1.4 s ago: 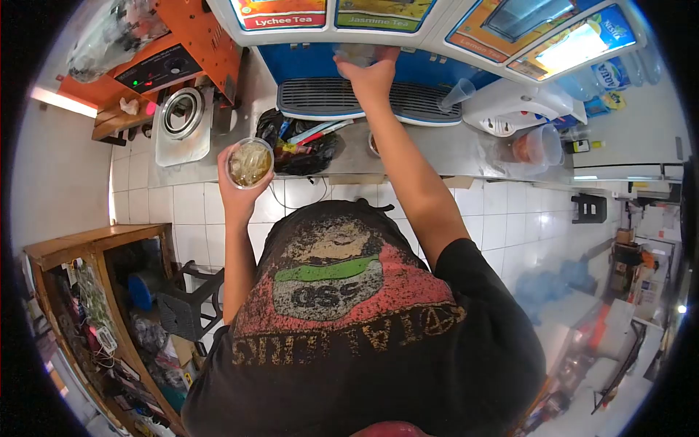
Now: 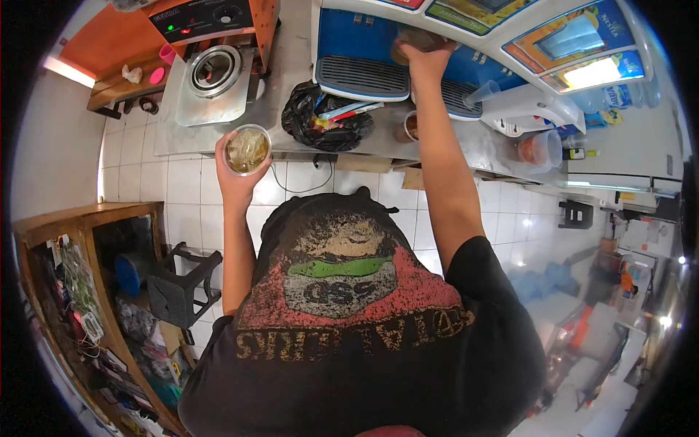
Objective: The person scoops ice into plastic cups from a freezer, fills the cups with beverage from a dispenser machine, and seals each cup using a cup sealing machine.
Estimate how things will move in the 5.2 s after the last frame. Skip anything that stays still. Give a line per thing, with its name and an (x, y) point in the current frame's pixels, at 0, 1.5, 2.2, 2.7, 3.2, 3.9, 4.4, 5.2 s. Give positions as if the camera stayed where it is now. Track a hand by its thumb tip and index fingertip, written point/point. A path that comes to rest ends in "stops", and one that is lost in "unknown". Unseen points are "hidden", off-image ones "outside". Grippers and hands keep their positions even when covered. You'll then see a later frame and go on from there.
plastic cup of yellow iced tea: (247, 150) (222, 177) (223, 184) (243, 196) (264, 191) (255, 156) (214, 94) (216, 64)
plastic cup of yellow iced tea: (417, 44) (416, 43) (417, 42) (425, 53) (414, 152) (463, 147) (454, 138) (454, 138)
left hand: (269, 160)/(234, 132) (243, 186)/(209, 163) (246, 191)/(210, 168) (265, 200)/(225, 181) (291, 200)/(248, 172) (275, 164)/(227, 131) (234, 98)/(193, 70) (218, 82)/(214, 44)
right hand: (398, 43)/(444, 29) (396, 44)/(443, 29) (396, 44)/(443, 29) (408, 63)/(452, 42) (403, 167)/(438, 135) (452, 145)/(482, 145) (451, 151)/(481, 159) (282, 157)/(308, 150)

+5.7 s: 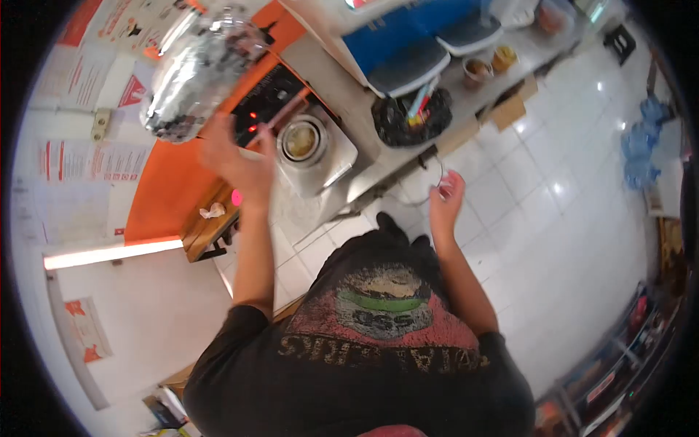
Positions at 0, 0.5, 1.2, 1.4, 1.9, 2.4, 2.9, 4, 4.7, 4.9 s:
metal sliding cup tray of the sealer: (312, 151) (312, 151) (319, 140) (310, 132) (277, 143) (272, 138) (270, 143) (273, 139) stops
sealer lever with black grip: hidden outside outside outside outside outside outside outside (250, 22) (305, 86)
left hand: (273, 128)/(230, 109) (212, 80)/(181, 47) (177, 70)/(171, 52) (174, 70)/(170, 51) (266, 176)/(261, 168) (282, 130)/(289, 128) stops
right hand: (429, 186)/(445, 169) (347, 195)/(354, 180) (320, 169)/(325, 170) (312, 159)/(316, 161) (309, 144)/(307, 136) outside outside outside (220, 5)/(229, 22) (293, 81)/(294, 90)

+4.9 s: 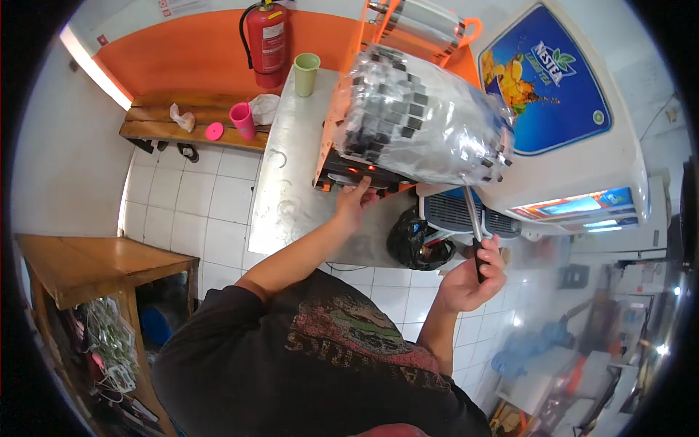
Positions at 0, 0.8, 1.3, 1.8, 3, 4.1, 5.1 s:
plastic cup of yellow iced tea: (371, 192) (371, 192) (371, 192) (371, 192) (415, 230) (399, 230) (399, 230)
metal sliding cup tray of the sealer: (352, 180) (371, 190) (362, 182) (355, 214) stops
left hand: (366, 177)/(368, 185) (365, 209)/(362, 202) (404, 136)/(462, 117) (414, 163)/(470, 96) (324, 189)/(344, 199) (302, 207)/(306, 204) (324, 258)/(336, 248)
right hand: (499, 278)/(485, 268) (556, 124)/(551, 105) (360, 201)/(367, 189) (357, 259)/(361, 246) (399, 236)/(432, 218) (451, 255)/(467, 251) (464, 267)/(493, 248)

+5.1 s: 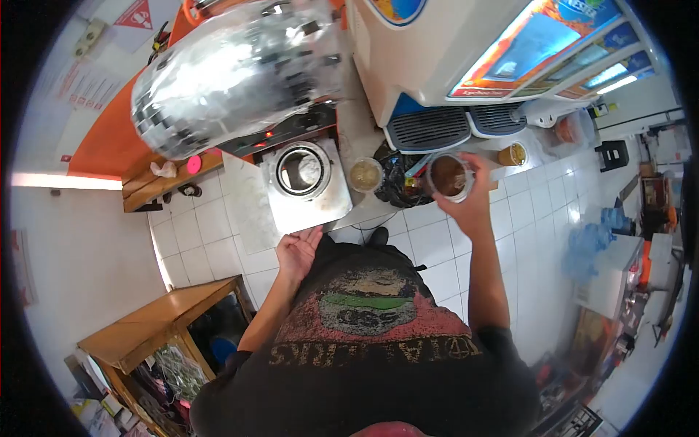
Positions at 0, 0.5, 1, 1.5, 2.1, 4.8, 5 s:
plastic cup of dark brown iced tea: (449, 177) (291, 173) (299, 170) (305, 168) (305, 168) hidden hidden
metal sliding cup tray of the sealer: (306, 185) (306, 185) (306, 185) (306, 185) (305, 181) (290, 155) (291, 150)
left hand: (293, 238)/(301, 223) (254, 231)/(260, 223) (224, 211)/(230, 205) (248, 173)/(204, 141) (222, 100)/(211, 23) (284, 145)/(298, 152) (282, 143)/(296, 150)
right hand: (438, 193)/(463, 156) (294, 197)/(290, 154) (294, 198)/(303, 153) (336, 210)/(360, 202) (330, 223)/(339, 218) unknown

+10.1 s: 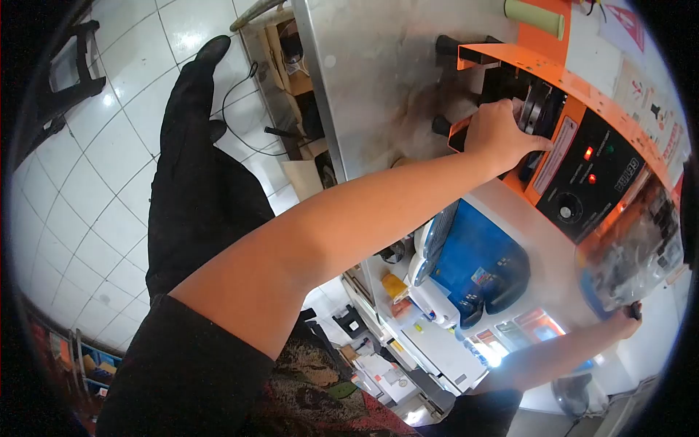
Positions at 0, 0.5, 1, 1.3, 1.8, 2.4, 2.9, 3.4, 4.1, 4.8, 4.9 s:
plastic cup of dark brown iced tea: hidden hidden hidden hidden hidden hidden (608, 245) (608, 245) (578, 242) (523, 370) (487, 355)
metal sliding cup tray of the sealer: (524, 118) (523, 117) (515, 130) (528, 141) (588, 218) (500, 127) (473, 138) (469, 133) stops
sealer lever with black grip: (635, 312) (611, 338) (521, 334) (542, 326) hidden hidden hidden hidden (637, 249) stops
left hand: (549, 148)/(532, 127) (549, 146)/(526, 121) (542, 145)/(522, 139) (548, 143)/(527, 146) (603, 213)/(615, 197) (656, 257)/(662, 284) (656, 284)/(666, 265) (511, 61)/(479, 84) (558, 112)/(514, 131) (567, 51)/(553, 55) (587, 86)/(575, 87)
right hand: (639, 313)/(640, 304) (623, 348)/(627, 333) (558, 373)/(562, 356) (582, 373)/(590, 353) (613, 332)/(614, 322) (504, 151)/(505, 154) (441, 203)/(444, 183) (520, 205)/(532, 205) (520, 165)/(540, 170) (466, 331)/(477, 338) (435, 317)/(448, 326)

